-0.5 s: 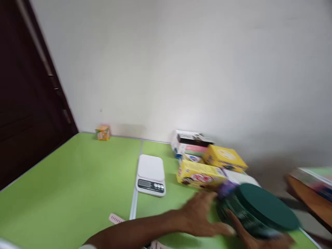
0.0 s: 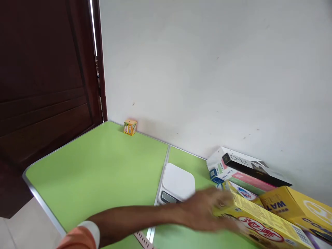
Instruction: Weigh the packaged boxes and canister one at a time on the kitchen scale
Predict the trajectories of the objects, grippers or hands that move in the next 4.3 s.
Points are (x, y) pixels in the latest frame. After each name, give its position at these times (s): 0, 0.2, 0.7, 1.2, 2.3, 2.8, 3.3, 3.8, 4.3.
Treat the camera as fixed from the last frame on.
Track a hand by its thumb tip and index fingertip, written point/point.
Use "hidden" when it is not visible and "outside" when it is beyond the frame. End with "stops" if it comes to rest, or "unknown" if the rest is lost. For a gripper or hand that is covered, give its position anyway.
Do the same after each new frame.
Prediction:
small orange package: (130, 127) (130, 127) (132, 125) (127, 155) (188, 177) (187, 178) (187, 178) (213, 207) outside
left hand: (225, 199)/(218, 175) (144, 137)/(134, 127) (136, 131)/(127, 126) (132, 165)/(122, 155) (186, 192)/(175, 169) (155, 166)/(152, 162) (176, 178)/(169, 161) (215, 229)/(204, 196) outside/(253, 232)

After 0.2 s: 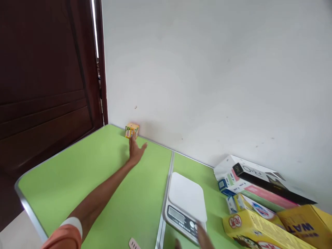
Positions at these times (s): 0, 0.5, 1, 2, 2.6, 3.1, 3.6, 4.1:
small orange package: (132, 130) (133, 129) (129, 163) (197, 192) (196, 192) (196, 192) (229, 231) outside
left hand: (146, 143)/(136, 132) (138, 135)/(128, 130) (133, 174)/(123, 163) (195, 209)/(181, 180) (159, 177)/(155, 172) (185, 194)/(175, 172) outside/(218, 217) outside

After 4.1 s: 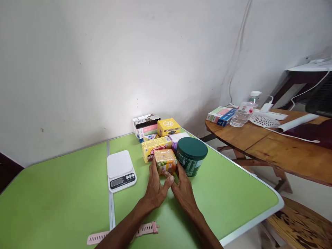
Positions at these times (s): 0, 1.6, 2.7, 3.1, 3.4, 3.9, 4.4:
small orange package: (165, 161) (123, 159) (119, 160) (119, 160) (117, 160) (86, 163) (67, 158)
right hand: (167, 172)/(173, 159) (128, 171)/(129, 157) (140, 174)/(139, 163) (140, 172)/(138, 161) (127, 169)/(127, 155) (96, 174)/(94, 161) (72, 175)/(70, 164)

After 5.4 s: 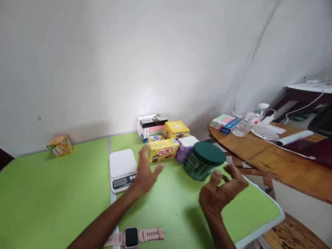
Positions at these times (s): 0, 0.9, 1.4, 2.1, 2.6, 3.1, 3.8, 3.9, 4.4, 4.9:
dark green canister: (204, 160) (194, 165) (126, 154) (122, 154) (122, 154) (121, 153) (80, 147) (80, 145) (76, 139) (73, 141)
left hand: (159, 162)/(145, 145) (199, 183)/(180, 155) (131, 166)/(118, 151) (96, 166)/(97, 161) (100, 170)/(98, 163) (127, 168)/(111, 154) (88, 155)/(75, 150) (87, 152)/(73, 148) (80, 148)/(74, 149) (79, 153)/(72, 156)
right hand: (214, 169)/(221, 161) (211, 168)/(192, 161) (139, 152)/(128, 153) (143, 158)/(140, 154) (143, 159)/(140, 155) (124, 162)/(127, 151) (81, 153)/(85, 144) (82, 150)/(85, 143) (78, 150)/(83, 143) (99, 166)/(97, 155)

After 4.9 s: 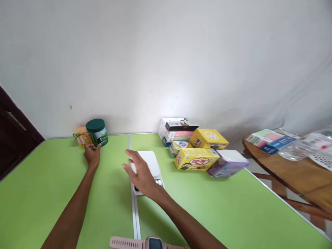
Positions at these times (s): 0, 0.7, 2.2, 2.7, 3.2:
long yellow snack box with red logo: (197, 159) (197, 157) (149, 157) stops
left hand: (101, 145)/(94, 147) (197, 167)/(181, 149) (139, 170)/(131, 151) (120, 165)/(112, 157) (131, 171)/(120, 158)
right hand: (125, 165)/(124, 152) (215, 169)/(211, 162) (164, 170)/(162, 159) (174, 167)/(170, 162) (172, 170)/(171, 159)

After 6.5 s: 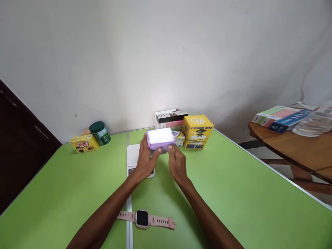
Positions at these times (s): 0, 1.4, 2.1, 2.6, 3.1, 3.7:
purple and white soft pack: (160, 140) (139, 147) (103, 144) stops
left hand: (159, 148)/(148, 134) (121, 155)/(115, 147) (104, 149)/(96, 144) (102, 149)/(97, 146) (99, 149)/(84, 147) (172, 140)/(163, 131)
right hand: (170, 146)/(163, 146) (158, 148)/(156, 145) unknown

